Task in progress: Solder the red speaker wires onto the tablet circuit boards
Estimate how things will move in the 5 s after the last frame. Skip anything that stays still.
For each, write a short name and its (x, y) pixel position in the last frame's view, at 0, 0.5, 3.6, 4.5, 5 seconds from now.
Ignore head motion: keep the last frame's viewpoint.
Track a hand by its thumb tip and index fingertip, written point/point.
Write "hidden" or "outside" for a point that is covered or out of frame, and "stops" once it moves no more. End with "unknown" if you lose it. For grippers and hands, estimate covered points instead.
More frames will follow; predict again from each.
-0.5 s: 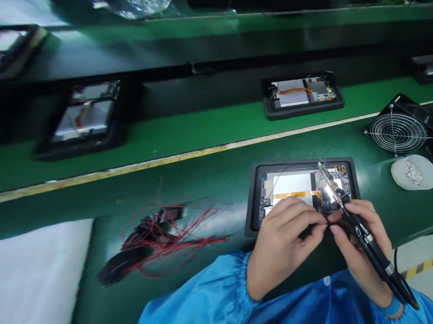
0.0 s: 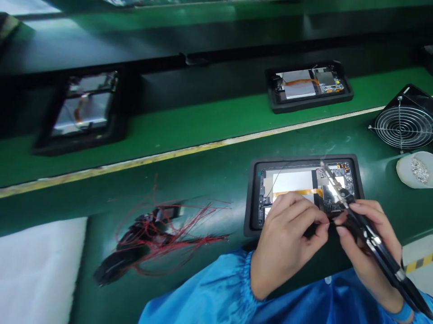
black soldering iron: (369, 234) hidden hidden (398, 191) (393, 183)
left hand: (322, 215)/(325, 226) (314, 207)/(318, 217) (103, 222)/(120, 216) unknown

